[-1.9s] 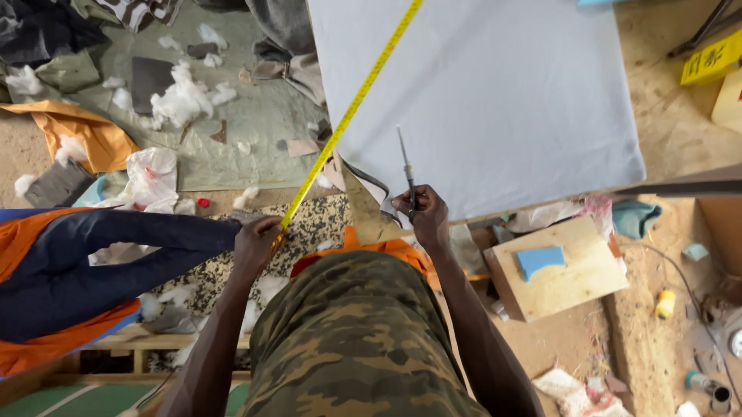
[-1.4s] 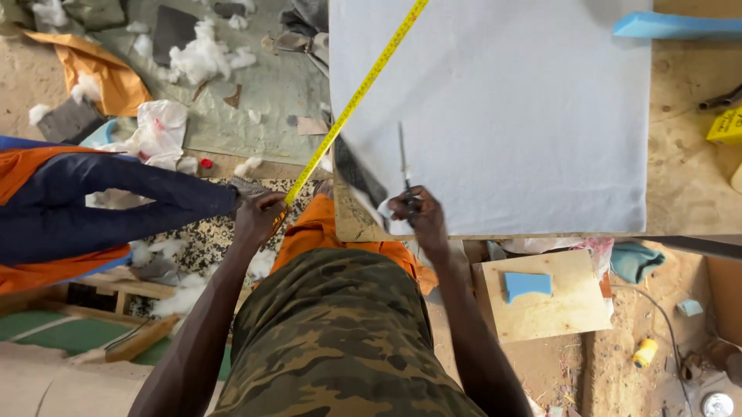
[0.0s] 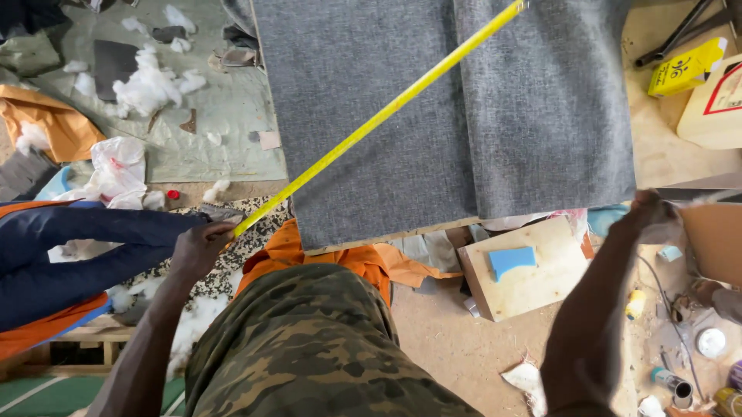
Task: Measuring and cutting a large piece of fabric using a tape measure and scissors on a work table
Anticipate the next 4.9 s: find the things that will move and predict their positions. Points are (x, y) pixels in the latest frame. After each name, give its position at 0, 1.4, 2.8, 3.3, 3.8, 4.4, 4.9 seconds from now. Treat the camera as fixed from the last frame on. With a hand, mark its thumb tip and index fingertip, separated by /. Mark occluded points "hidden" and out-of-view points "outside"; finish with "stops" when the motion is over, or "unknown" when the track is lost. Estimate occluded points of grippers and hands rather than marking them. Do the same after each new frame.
yellow tape measure: (234, 234) (183, 244) (283, 241) (284, 239) (285, 239) (289, 237) (259, 242)
black-handled scissors: (678, 203) (471, 176) (530, 161) (578, 153) (607, 150) (459, 217) (467, 188)
large grey fabric with pale backing: (446, 116) (437, 150) (435, 152) (433, 151) (426, 148) (442, 158) (442, 158)
left hand: (232, 235)/(233, 227) (182, 244)/(185, 245) (279, 238)/(281, 234) (279, 240)/(282, 238) (281, 239)/(282, 240) (283, 232)/(288, 231) (254, 237)/(259, 233)
right hand: (659, 212)/(657, 213) (443, 187)/(462, 197) (501, 182)/(538, 181) (561, 166)/(575, 173) (603, 164)/(614, 163) (438, 230)/(455, 234) (445, 204)/(460, 207)

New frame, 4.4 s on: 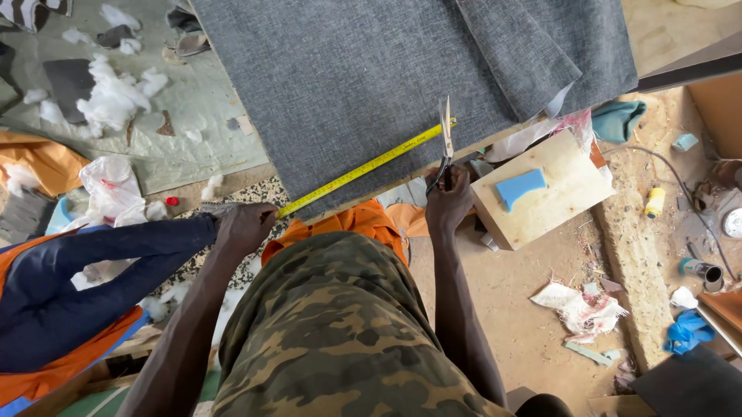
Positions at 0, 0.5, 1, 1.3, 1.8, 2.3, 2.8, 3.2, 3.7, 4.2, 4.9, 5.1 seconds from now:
yellow tape measure: (282, 213) (253, 225) (236, 234) (264, 226) (303, 209) (300, 209) (307, 209) stops
black-handled scissors: (448, 151) (449, 118) (414, 132) (405, 139) stops
left hand: (274, 209)/(279, 208) (247, 222)/(251, 216) (231, 231)/(236, 226) (261, 223)/(262, 223) (294, 208)/(299, 208) (291, 206)/(296, 210) (297, 206)/(301, 210) (295, 207)/(298, 210) (294, 206)/(301, 206) (295, 207)/(301, 207) stops
right hand: (428, 170)/(446, 170) (430, 141)/(446, 140) (402, 158)/(416, 155) (395, 162)/(408, 160) (396, 163)/(411, 158) (394, 164)/(410, 160) stops

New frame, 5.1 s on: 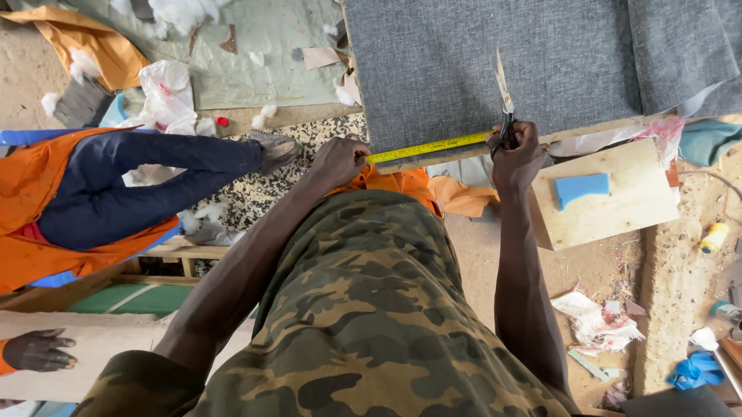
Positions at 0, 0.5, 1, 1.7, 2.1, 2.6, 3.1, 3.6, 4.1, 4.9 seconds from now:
black-handled scissors: (507, 107) (486, 111) (469, 116) (474, 129) (467, 204) (464, 202) (461, 196) (456, 186) (456, 182) (453, 180)
right hand: (487, 135)/(504, 129) (470, 139)/(486, 131) (456, 144)/(472, 134) (450, 154)/(470, 157) (461, 219)/(460, 233) (452, 219)/(455, 231) (450, 213)/(453, 224) (446, 203)/(450, 212) (447, 202)/(451, 212) (444, 197)/(447, 207)

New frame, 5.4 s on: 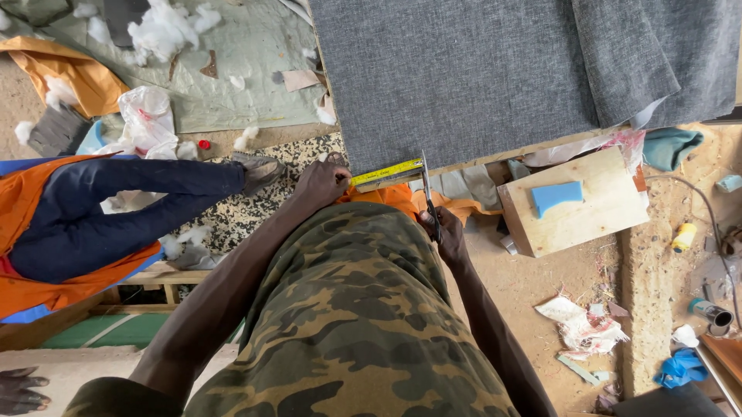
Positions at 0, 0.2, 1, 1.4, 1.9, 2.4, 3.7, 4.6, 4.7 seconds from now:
yellow tape measure: (354, 181) (353, 181) (352, 181) (353, 181) (350, 145) (404, 117) (509, 90) stops
large grey fabric with pale backing: (524, 74) (524, 74) (524, 74) (524, 74) (524, 74) (524, 74) (524, 74) (518, 92) (517, 90)
left hand: (347, 177)/(350, 178) (346, 177)/(350, 178) (345, 178)/(348, 179) (344, 180)/(348, 179) (350, 139)/(341, 156) (397, 114)/(404, 113) (417, 182)/(407, 171) (415, 169)/(409, 169) (414, 170)/(408, 169)
right hand: (421, 212)/(426, 222) (420, 212)/(427, 223) (421, 212)/(429, 220) (419, 212)/(428, 221) (420, 214)/(427, 222) (420, 214)/(430, 222) (424, 209)/(428, 217) (420, 193)/(424, 205) (418, 194)/(424, 205)

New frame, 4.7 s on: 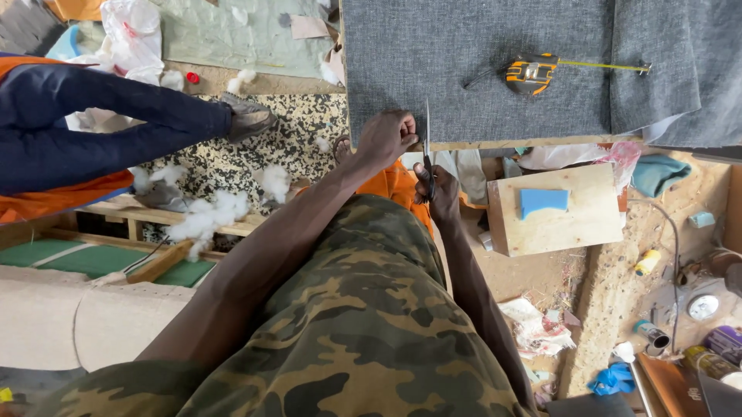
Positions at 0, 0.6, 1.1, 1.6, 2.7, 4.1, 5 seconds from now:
black-handled scissors: (427, 153) (431, 146) (429, 139) (429, 123) (429, 90) (429, 43) (430, 17)
large grey fabric with pale backing: (543, 72) (545, 60) (546, 58) (545, 50) (543, 47) (542, 46) (541, 53)
left hand: (414, 141)/(409, 139) (414, 143)/(410, 140) (412, 146)/(407, 143) (410, 123)/(402, 133) (418, 136)/(405, 145) (417, 133)/(405, 139) (408, 130)/(428, 100)
right hand: (415, 166)/(418, 179) (417, 159)/(421, 175) (416, 151)/(420, 170) (418, 134)/(419, 152) (417, 102)/(417, 128) (418, 56)/(418, 83) (422, 22)/(416, 61)

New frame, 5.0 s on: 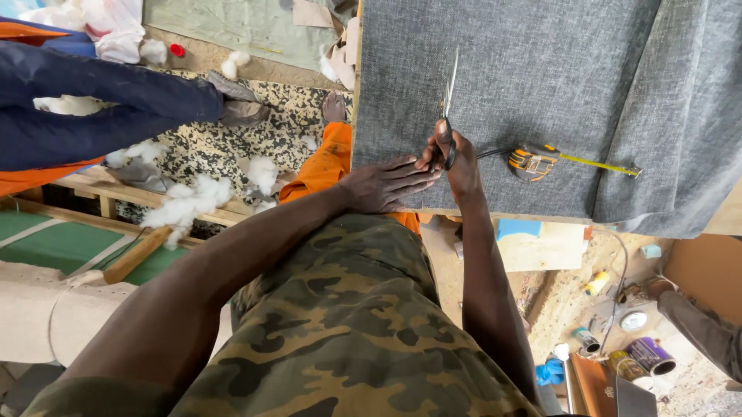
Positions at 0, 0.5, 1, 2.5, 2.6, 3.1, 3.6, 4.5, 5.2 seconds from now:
black-handled scissors: (446, 110) (448, 95) (450, 75) (460, 9) (458, 15) outside outside outside outside
left hand: (408, 210)/(431, 182) (410, 208)/(434, 179) (411, 208)/(434, 177) (407, 209)/(431, 176) (407, 209)/(431, 175) (428, 151)/(456, 112) (426, 148)/(456, 107) stops
right hand: (438, 119)/(425, 142) (436, 107)/(428, 130) (441, 87)/(432, 110) (456, 15)/(442, 53) (451, 23)/(444, 51) outside/(443, 38) outside/(447, 19) outside outside

